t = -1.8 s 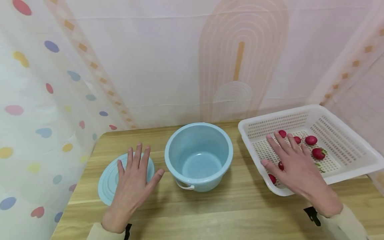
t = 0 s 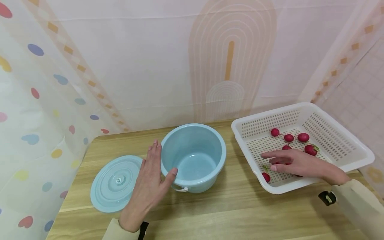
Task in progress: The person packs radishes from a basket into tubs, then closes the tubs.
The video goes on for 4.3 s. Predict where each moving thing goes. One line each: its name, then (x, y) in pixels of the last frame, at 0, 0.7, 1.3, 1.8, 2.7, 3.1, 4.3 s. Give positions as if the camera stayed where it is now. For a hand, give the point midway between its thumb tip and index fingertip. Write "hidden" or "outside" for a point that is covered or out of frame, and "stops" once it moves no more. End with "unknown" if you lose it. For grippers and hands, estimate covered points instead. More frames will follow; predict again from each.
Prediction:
red radish with green leaves: (266, 177) (266, 177) (266, 177) (269, 165) (274, 149) (264, 149) (208, 150)
right hand: (257, 162) (253, 172) (253, 177) (259, 165) (266, 149) (257, 150) (201, 152)

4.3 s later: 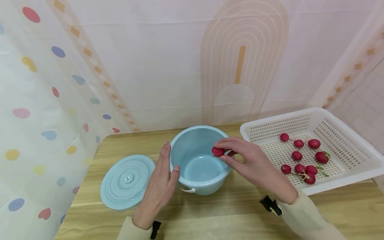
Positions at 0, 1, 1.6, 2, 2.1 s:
red radish with green leaves: (218, 151) (197, 163) stops
right hand: (210, 154) (194, 157) (215, 156) (248, 142) (253, 139)

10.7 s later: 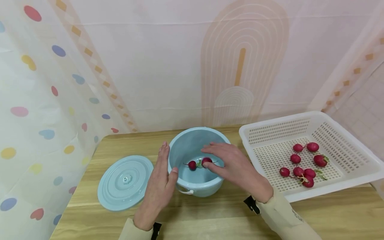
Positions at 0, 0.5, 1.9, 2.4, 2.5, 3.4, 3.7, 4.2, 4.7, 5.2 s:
right hand: (194, 159) (197, 159) (260, 157) (268, 157) (269, 158) (270, 164) (271, 163) (269, 165) (269, 170) (271, 172)

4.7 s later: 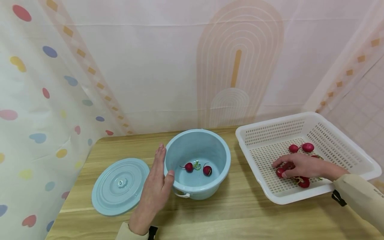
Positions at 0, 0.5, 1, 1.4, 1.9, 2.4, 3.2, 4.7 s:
red radish with thin root: (281, 172) (281, 172) (287, 163) (291, 158) (294, 152) (292, 152) (282, 154) (214, 153)
right hand: (266, 171) (267, 172) (274, 163) (280, 158) (285, 153) (281, 153) (272, 157) (205, 153)

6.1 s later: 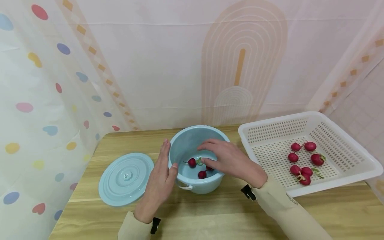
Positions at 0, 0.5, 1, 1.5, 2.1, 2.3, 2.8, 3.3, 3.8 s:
right hand: (191, 155) (198, 148) (224, 149) (252, 149) (276, 150) (278, 153) (284, 154) (283, 161) (283, 165)

